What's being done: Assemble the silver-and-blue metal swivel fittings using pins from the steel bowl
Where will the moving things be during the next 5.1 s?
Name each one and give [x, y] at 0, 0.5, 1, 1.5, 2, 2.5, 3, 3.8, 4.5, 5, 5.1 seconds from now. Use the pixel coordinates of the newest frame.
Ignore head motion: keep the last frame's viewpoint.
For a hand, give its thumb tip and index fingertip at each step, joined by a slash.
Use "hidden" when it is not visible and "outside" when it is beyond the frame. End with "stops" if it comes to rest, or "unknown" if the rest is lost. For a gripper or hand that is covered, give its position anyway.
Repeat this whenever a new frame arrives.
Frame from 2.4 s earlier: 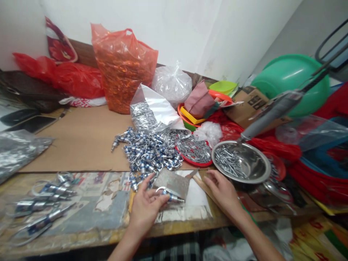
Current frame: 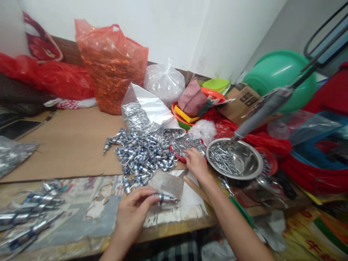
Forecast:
silver-and-blue swivel fitting: [163, 198] [161, 201] [157, 198] [158, 198] [153, 208] [154, 206] [161, 206] [165, 200] [162, 197] stops
left hand: [157, 196]/[157, 196] [155, 199]/[155, 196] [155, 200]/[158, 192] [152, 197]/[154, 199] [148, 201]/[153, 208] [158, 208]/[151, 188] [159, 200]/[148, 183] [164, 196]/[149, 180] [165, 196]/[146, 179] stops
right hand: [184, 157]/[182, 154] [186, 155]/[183, 157] [163, 195]/[158, 201] [167, 211]/[156, 209] [166, 213]/[151, 213] [160, 212]/[156, 211] [191, 153]/[190, 151] [175, 182]/[173, 185] [170, 193]/[161, 196] [164, 192]/[159, 191] [163, 192]/[159, 192]

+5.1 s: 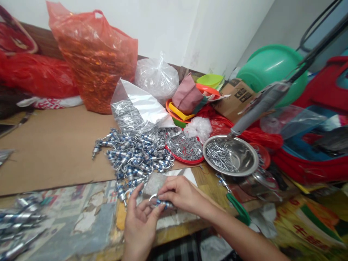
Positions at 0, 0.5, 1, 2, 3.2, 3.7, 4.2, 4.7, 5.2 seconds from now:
small hammer with wooden handle: [207, 199] [203, 197] [210, 208] [213, 205] stops
left hand: [164, 201]/[142, 183] [164, 200]/[143, 183] [163, 202]/[141, 184] [159, 198]/[153, 188] [159, 204]/[160, 201] [159, 205]/[160, 208] [163, 210]/[150, 186] [165, 199]/[145, 178] [165, 201]/[148, 179]
right hand: [160, 197]/[156, 197] [190, 187]/[187, 179] [201, 207]/[188, 191] [195, 165]/[190, 161] [167, 202]/[170, 192] [174, 222]/[160, 219] [171, 189]/[167, 191] [188, 150]/[184, 148] [183, 161]/[182, 162]

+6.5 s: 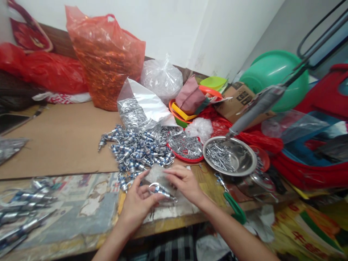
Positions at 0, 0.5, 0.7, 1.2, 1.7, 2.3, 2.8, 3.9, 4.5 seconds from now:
small hammer with wooden handle: [208, 199] [206, 190] [205, 190] [202, 192] [195, 188] [207, 196] stops
silver-and-blue swivel fitting: [162, 191] [162, 191] [163, 190] [154, 191] [76, 185] hidden hidden hidden hidden
silver-and-blue swivel fitting: hidden hidden hidden hidden hidden [121, 162] [154, 175] [158, 184] [160, 195]
left hand: [165, 192]/[150, 172] [165, 192]/[150, 171] [165, 192]/[149, 171] [149, 191]/[134, 171] [106, 175]/[104, 172] [132, 163]/[126, 153] [151, 178]/[149, 170] [155, 183]/[157, 184] [160, 192]/[150, 174]
right hand: [169, 175]/[165, 173] [194, 186]/[190, 176] [192, 192]/[178, 179] [193, 187]/[188, 174] [192, 168]/[188, 165] [186, 148]/[184, 147] [174, 165]/[177, 155] [167, 197]/[156, 193] [168, 186]/[163, 185]

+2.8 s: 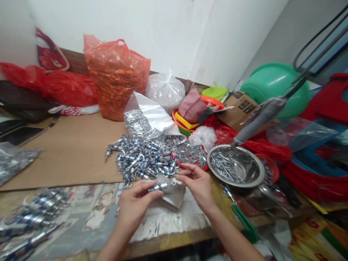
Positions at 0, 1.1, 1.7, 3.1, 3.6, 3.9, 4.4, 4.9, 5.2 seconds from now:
small hammer with wooden handle: [216, 210] [216, 210] [216, 210] [216, 210] [216, 210] [216, 210] [211, 204] [210, 213] [203, 195]
silver-and-blue swivel fitting: [159, 187] [163, 196] [165, 209] [164, 202] [162, 201] [165, 206] [167, 205] stops
left hand: [156, 189]/[154, 182] [160, 195]/[162, 197] [165, 205]/[155, 186] [163, 200]/[149, 181] [163, 201]/[149, 182] [164, 201]/[149, 182] [164, 201]/[149, 182] [164, 201]/[148, 181] [164, 201]/[160, 193]
right hand: [178, 176]/[181, 165] [172, 211]/[162, 206] [172, 199]/[168, 197] [167, 194]/[161, 196] [166, 195]/[159, 190] [179, 188]/[176, 185] [200, 201]/[196, 188] [197, 213]/[178, 197] [191, 193]/[186, 179]

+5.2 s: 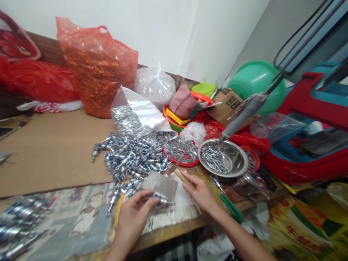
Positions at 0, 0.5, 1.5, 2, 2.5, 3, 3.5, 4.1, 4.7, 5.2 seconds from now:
small hammer with wooden handle: [195, 188] [201, 198] [201, 198] [201, 198] [201, 198] [201, 198] [201, 198] [201, 198] [201, 196] [206, 208]
left hand: [157, 196]/[153, 189] [154, 194]/[155, 193] [154, 204]/[156, 204] [159, 205]/[162, 202] [158, 195]/[148, 182] [159, 201]/[151, 194] [159, 202]/[146, 192] [160, 201]/[147, 191] [160, 201]/[148, 187] [160, 201]/[149, 183]
right hand: [183, 186]/[178, 174] [181, 155]/[182, 153] [166, 210]/[161, 201] [170, 209]/[161, 208] [187, 156]/[183, 151] [180, 162]/[178, 161] [158, 188]/[155, 190] [165, 188]/[161, 186] [192, 199]/[183, 182] [195, 209]/[183, 193]

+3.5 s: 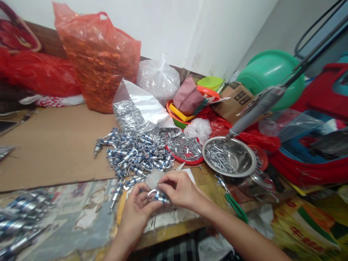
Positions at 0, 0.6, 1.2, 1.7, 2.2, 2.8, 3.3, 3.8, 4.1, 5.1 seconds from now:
small hammer with wooden handle: [202, 196] [202, 196] [208, 198] [213, 211] [201, 189] [204, 194] stops
silver-and-blue swivel fitting: [159, 196] [159, 197] [162, 199] [163, 199] [163, 203] [162, 200] [158, 199] [163, 200] stops
left hand: [162, 201]/[148, 190] [162, 200]/[149, 189] [162, 200]/[151, 185] [163, 200]/[151, 181] [161, 203]/[159, 203] [158, 203]/[160, 200] [160, 200]/[158, 184] [162, 203]/[162, 204] [160, 202]/[163, 205] [165, 196]/[147, 178]
right hand: [161, 186]/[158, 188] [168, 187]/[164, 185] [197, 199]/[187, 182] [199, 209]/[187, 192] [191, 165]/[186, 163] [191, 152]/[187, 152] [161, 198]/[159, 199] [173, 213]/[165, 209] [177, 208]/[166, 207] [188, 152]/[184, 148]

